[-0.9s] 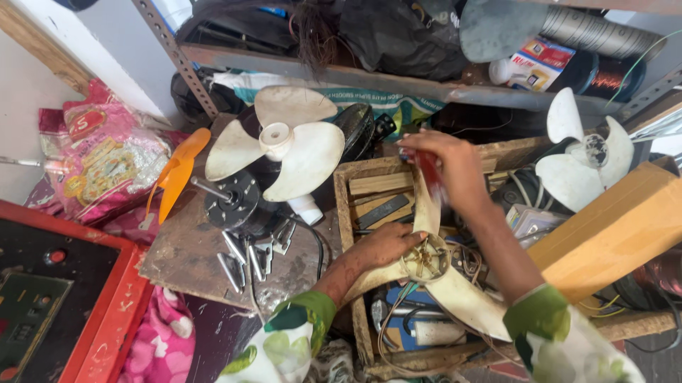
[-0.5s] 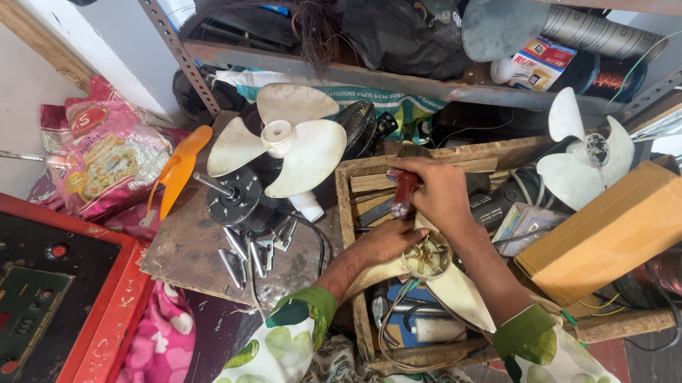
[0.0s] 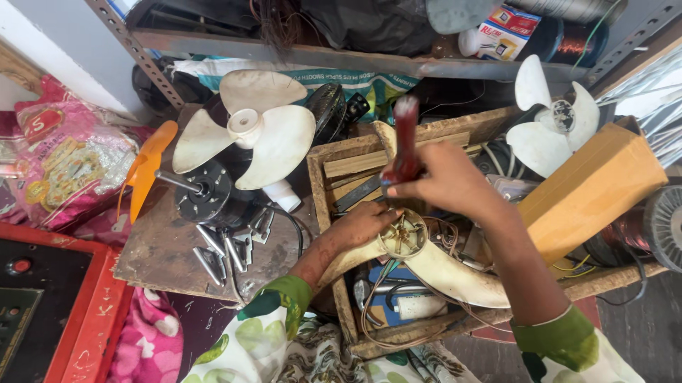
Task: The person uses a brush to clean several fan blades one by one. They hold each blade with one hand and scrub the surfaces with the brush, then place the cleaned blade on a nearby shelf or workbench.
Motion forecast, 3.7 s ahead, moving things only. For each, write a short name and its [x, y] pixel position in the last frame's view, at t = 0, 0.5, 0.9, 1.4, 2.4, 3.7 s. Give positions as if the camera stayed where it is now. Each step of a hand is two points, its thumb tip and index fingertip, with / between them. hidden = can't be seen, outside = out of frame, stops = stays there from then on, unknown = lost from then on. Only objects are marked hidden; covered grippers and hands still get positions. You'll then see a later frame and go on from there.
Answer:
cream three-blade fan propeller: [403, 234] [400, 231] [402, 225] [390, 158] [362, 159] [360, 155]
red-handled paint brush: [404, 151] [402, 133] [464, 109] [576, 116] [431, 210] [547, 206]
left hand: [399, 211]/[390, 224] [397, 208]/[391, 215] [398, 202]/[397, 203] [378, 155]/[371, 145] [353, 165]/[345, 155] [348, 164]/[351, 154]
right hand: [393, 193]/[390, 172] [394, 156]/[391, 135] [423, 119]/[431, 95] [493, 115]/[503, 79] [452, 247]/[443, 233] [488, 215]/[483, 189]

